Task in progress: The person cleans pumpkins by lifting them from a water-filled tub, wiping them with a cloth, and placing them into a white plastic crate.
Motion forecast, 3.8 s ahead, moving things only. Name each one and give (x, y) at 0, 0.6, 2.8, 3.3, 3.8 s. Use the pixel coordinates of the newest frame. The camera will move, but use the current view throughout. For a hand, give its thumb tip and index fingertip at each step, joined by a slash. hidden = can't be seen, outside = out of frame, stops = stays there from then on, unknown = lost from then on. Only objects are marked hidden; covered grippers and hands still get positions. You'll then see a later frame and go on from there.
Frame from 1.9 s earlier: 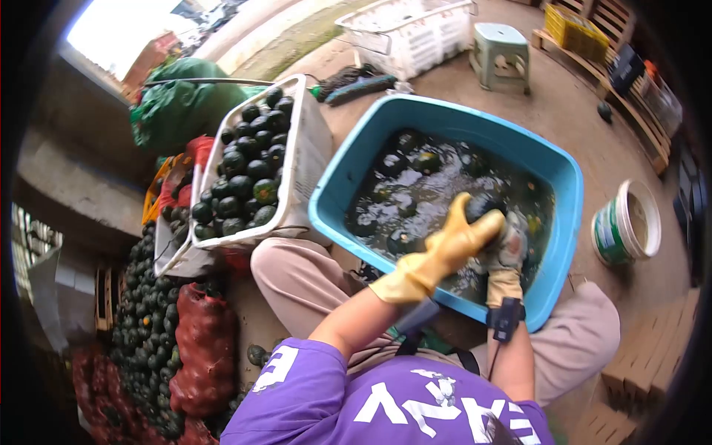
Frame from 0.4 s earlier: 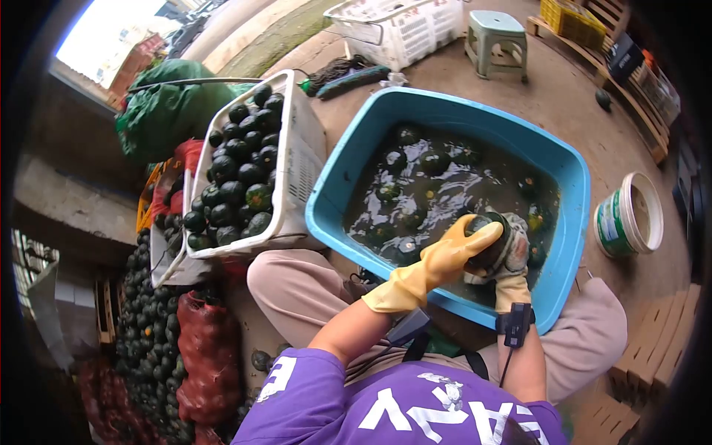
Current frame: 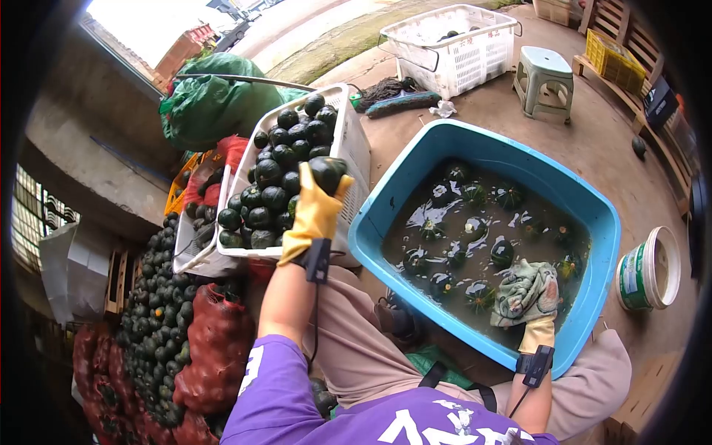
grey-green patterned cloth: (525, 293) (530, 290) (549, 288) (541, 288) (543, 298)
small dark green pumpkin: hidden hidden (494, 267) (490, 262) (491, 244)
left hand: (349, 181)/(315, 162) (481, 200)/(486, 182) (517, 270)/(519, 260) (552, 291)/(557, 248) (553, 293)/(546, 237)
right hand: (554, 278)/(528, 262) (542, 269)/(529, 270) (559, 271)/(552, 259) (513, 277)/(537, 260) (533, 272)/(531, 258)

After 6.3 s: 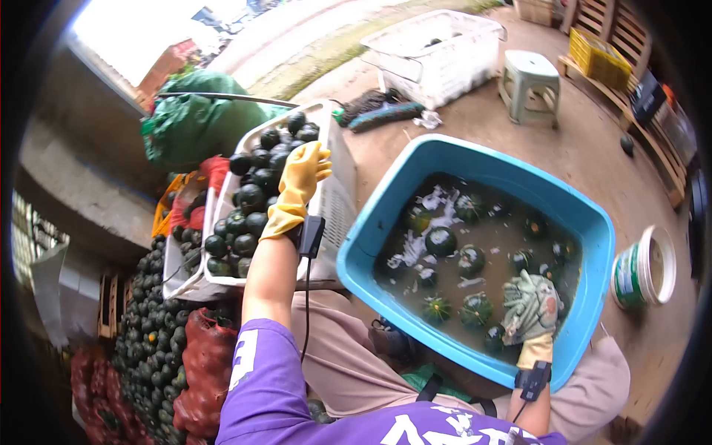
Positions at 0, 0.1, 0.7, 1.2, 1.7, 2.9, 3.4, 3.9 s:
grey-green patterned cloth: (530, 305) (530, 307) (523, 302) (526, 315) (542, 304) (511, 296) (537, 319) (528, 304)
small dark green pumpkin: (441, 241) (441, 241) (485, 247) (525, 299) (529, 293) (502, 296) (539, 298) (484, 294)
left hand: (317, 145)/(322, 146) (395, 164)/(392, 159) (493, 258)/(494, 244) (525, 318)/(537, 256) (528, 315)/(523, 276) (515, 278)/(513, 272) (540, 284)/(541, 269) (465, 273)/(480, 267)
right hand: (540, 279)/(521, 275) (542, 284)/(522, 279) (537, 275)/(527, 276) (527, 295)/(513, 280) (536, 284)/(532, 277) (496, 292)/(496, 287) (514, 304)/(531, 280) (548, 282)/(525, 282)

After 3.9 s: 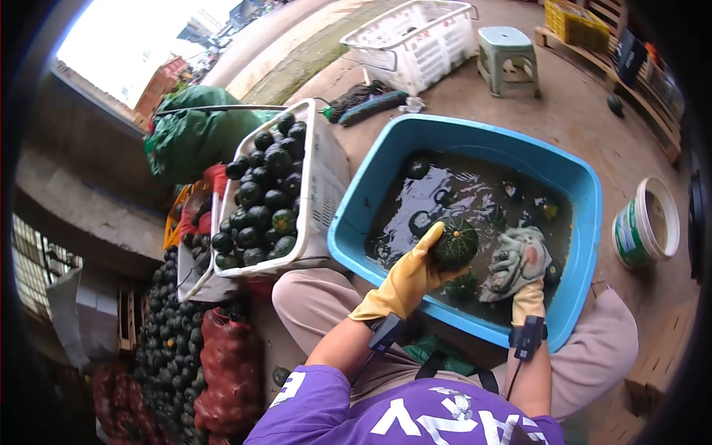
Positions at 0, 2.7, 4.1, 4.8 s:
small dark green pumpkin: hidden (488, 248) (499, 261) (287, 171)
left hand: (431, 226)/(451, 222) (501, 270)/(499, 238) (508, 253)/(513, 259) (299, 173)/(283, 167)
right hand: (533, 239)/(509, 240) (489, 257)/(492, 246) (522, 242)/(512, 242) (515, 237)/(504, 241)

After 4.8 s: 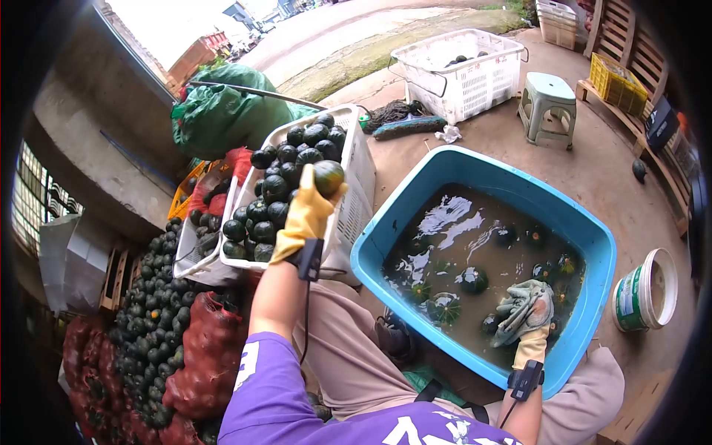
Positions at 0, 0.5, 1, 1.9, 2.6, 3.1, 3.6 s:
small dark green pumpkin: (473, 279) (473, 279) (475, 301) (525, 314) (519, 306) (506, 317) (534, 313)
left hand: (340, 181)/(322, 171) (474, 249)/(472, 227) (476, 296)/(471, 296) (526, 338)/(548, 275) (526, 321)/(518, 283) (503, 328)/(498, 294) (535, 265)/(544, 270)
right hand: (532, 288)/(521, 289) (528, 290)/(519, 287) (540, 284)/(526, 282) (510, 303)/(510, 286) (511, 296)/(510, 290) (503, 308)/(505, 303) (531, 303)/(521, 286)

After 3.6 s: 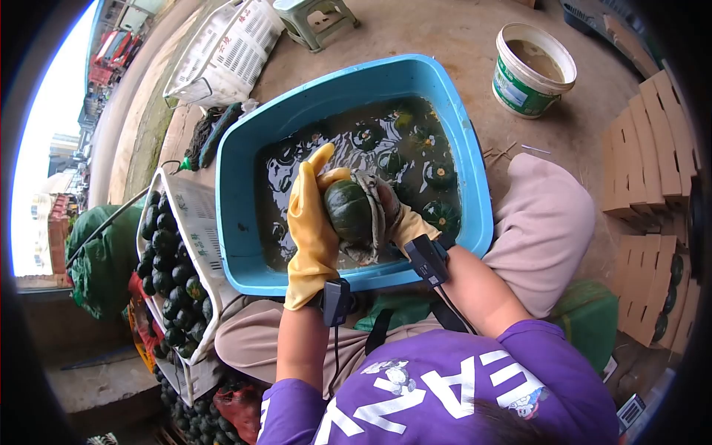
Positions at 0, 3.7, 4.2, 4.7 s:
grey-green patterned cloth: (375, 209) (362, 207) (355, 206) (370, 208)
small dark green pumpkin: hidden (325, 210) (327, 217) (344, 208)
left hand: (310, 169)/(335, 160) (335, 228)/(330, 203) (313, 202)/(318, 193) (351, 207)/(340, 193)
right hand: (362, 194)/(339, 188) (341, 213)/(336, 205) (330, 208)/(325, 205) (345, 193)/(347, 192)

